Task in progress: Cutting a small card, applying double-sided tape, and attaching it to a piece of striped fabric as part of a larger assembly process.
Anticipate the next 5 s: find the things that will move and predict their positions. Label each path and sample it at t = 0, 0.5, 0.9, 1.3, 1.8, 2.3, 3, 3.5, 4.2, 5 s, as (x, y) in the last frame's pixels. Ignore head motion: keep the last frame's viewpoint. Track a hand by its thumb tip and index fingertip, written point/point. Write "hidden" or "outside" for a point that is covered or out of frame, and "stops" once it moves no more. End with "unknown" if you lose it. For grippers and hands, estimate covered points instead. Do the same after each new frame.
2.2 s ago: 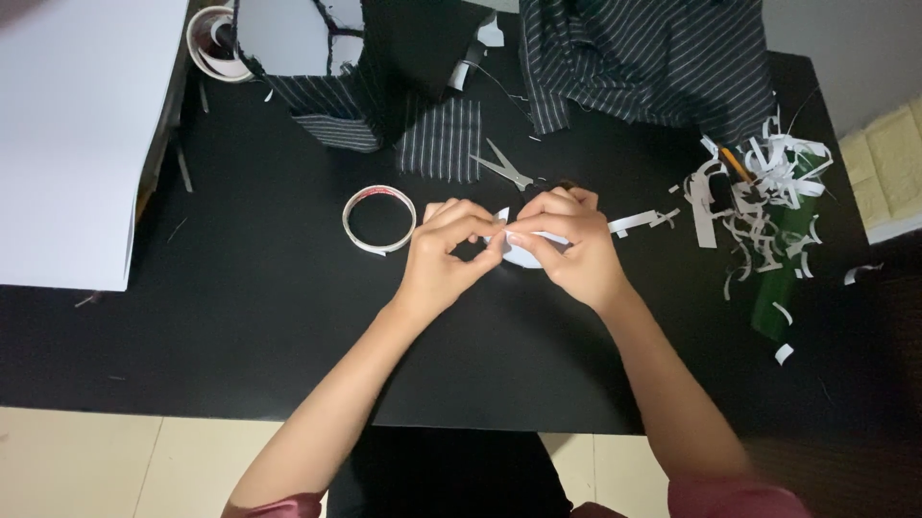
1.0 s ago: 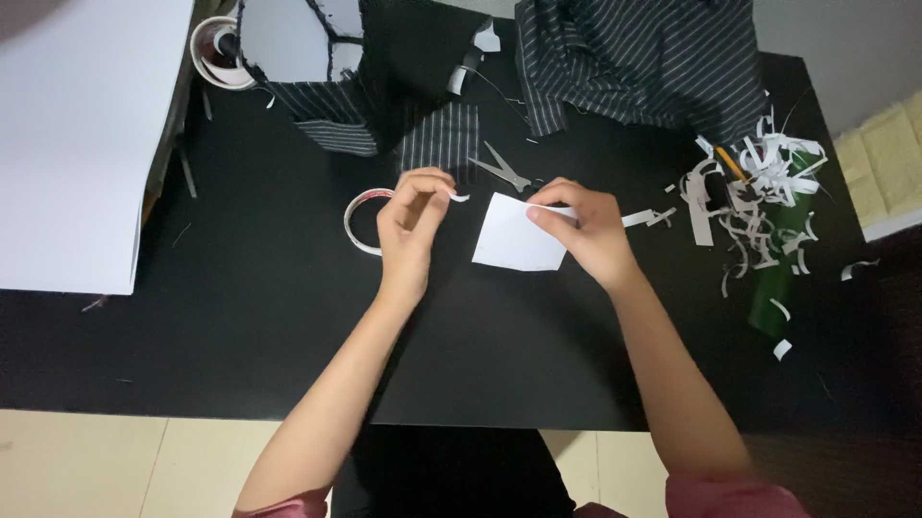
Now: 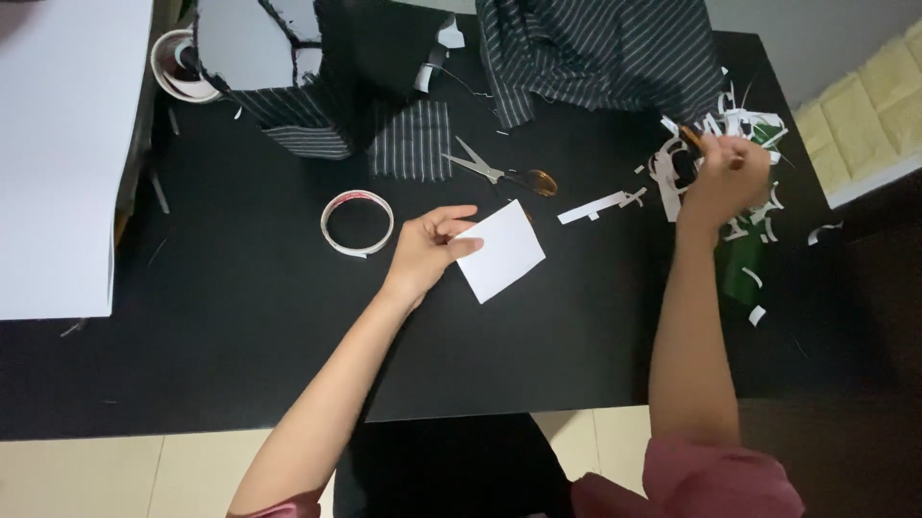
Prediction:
small white card: (498, 250) (495, 223) (480, 197) (483, 186) (474, 199) (470, 194) (480, 210) (469, 210) (476, 194) (480, 199)
white tape backing strip: hidden hidden hidden hidden (530, 164) (730, 133) hidden hidden hidden hidden
left hand: (481, 245)/(477, 211) (479, 226)/(470, 207) (477, 219)/(480, 212) (474, 224)/(484, 218) (455, 207)/(453, 199) (441, 205)/(438, 186) (453, 214)/(455, 181) (479, 218)/(481, 202) (457, 220)/(474, 211) (462, 225)/(478, 220)
right hand: (710, 140)/(715, 147) (588, 135)/(577, 141) (477, 207)/(473, 206) (484, 209)/(479, 214) (548, 160)/(542, 166) (746, 138)/(746, 136) (522, 163)/(524, 153) (483, 200)/(483, 195) (486, 206)/(481, 209) (484, 207)/(482, 214)

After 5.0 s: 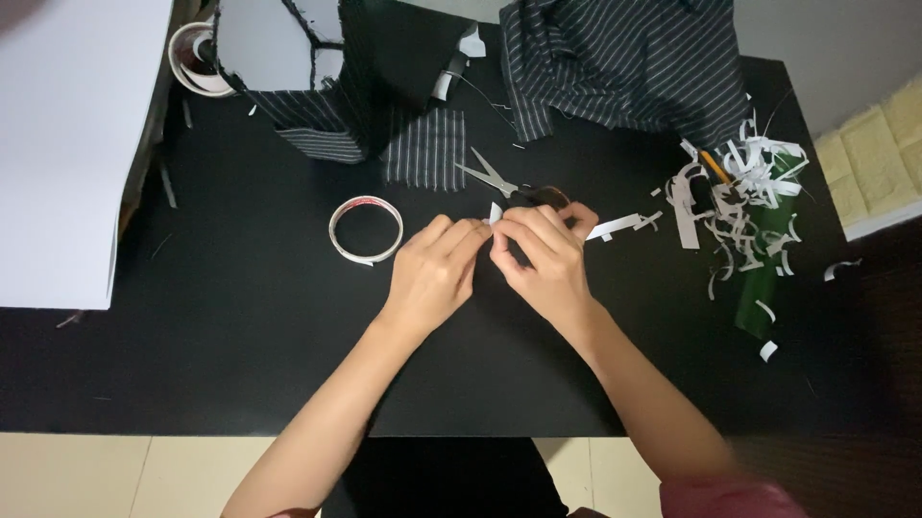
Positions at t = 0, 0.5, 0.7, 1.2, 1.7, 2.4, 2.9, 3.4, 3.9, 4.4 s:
small white card: (494, 216) (475, 220) (479, 218) (493, 278) (488, 275) (511, 204) (527, 180) (536, 160) (599, 159) (536, 176)
roll of double-sided tape: (366, 229) (366, 229) (366, 229) (366, 229) (366, 229) (323, 226) (291, 231) stops
small striped fabric square: (425, 148) (425, 148) (425, 148) (425, 148) (425, 148) (425, 148) (425, 148) (462, 178) (485, 261) (508, 257)
white tape backing strip: hidden (672, 188) (769, 190) (767, 180) hidden hidden hidden hidden hidden hidden
left hand: (473, 241)/(491, 237) (465, 215)/(467, 208) (459, 212)/(460, 196) (490, 247)/(495, 244) (491, 240)/(488, 239) (365, 253)/(373, 224) (435, 235)/(430, 189) (488, 273)/(468, 219) (519, 316)/(512, 264) (511, 242)/(498, 189)
right hand: (498, 224)/(496, 231) (656, 151)/(650, 158) (775, 169)/(756, 162) (763, 195)/(763, 182) (511, 216)/(494, 214) (554, 179)/(547, 194) (577, 169)/(563, 174) (590, 156)/(581, 157) (617, 164)/(595, 163) (585, 173)/(574, 169)

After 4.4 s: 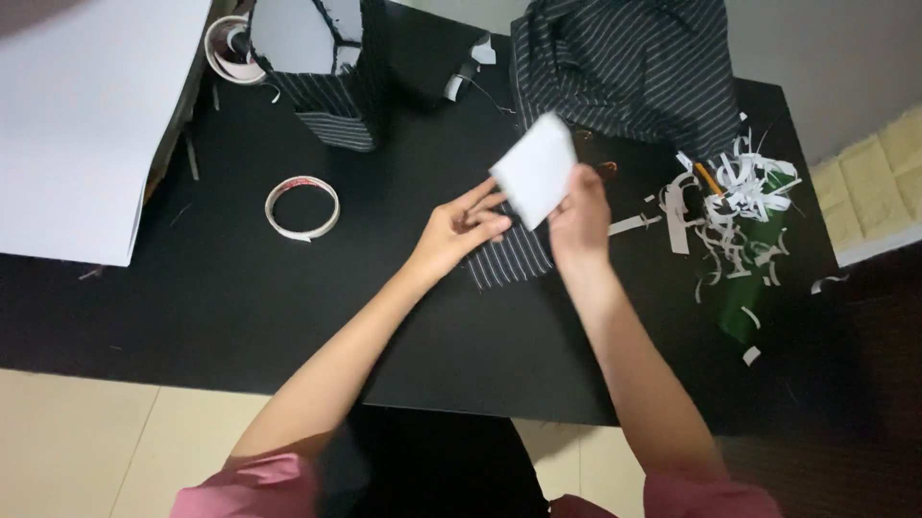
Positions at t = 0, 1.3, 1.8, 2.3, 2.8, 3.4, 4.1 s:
small white card: (534, 170) (496, 225) (497, 237) (499, 235) (504, 235) (469, 215) (460, 218)
small striped fabric square: (506, 248) (508, 275) (508, 275) (508, 275) (512, 273) (486, 238) (486, 245)
scissors with amber handles: (588, 150) (588, 150) (588, 150) (588, 150) (588, 150) (559, 170) (588, 177)
left hand: (507, 227)/(498, 179) (460, 236)/(456, 213) (458, 240)/(451, 192) (478, 228)/(480, 201) (492, 250)/(493, 230) (451, 216)/(442, 208) (449, 214)/(429, 206)
right hand: (580, 169)/(570, 165) (522, 209)/(521, 215) (521, 225)/(527, 224) (517, 224)/(528, 229) (532, 219)/(538, 216) (590, 182)/(570, 151) (602, 207)/(617, 188)

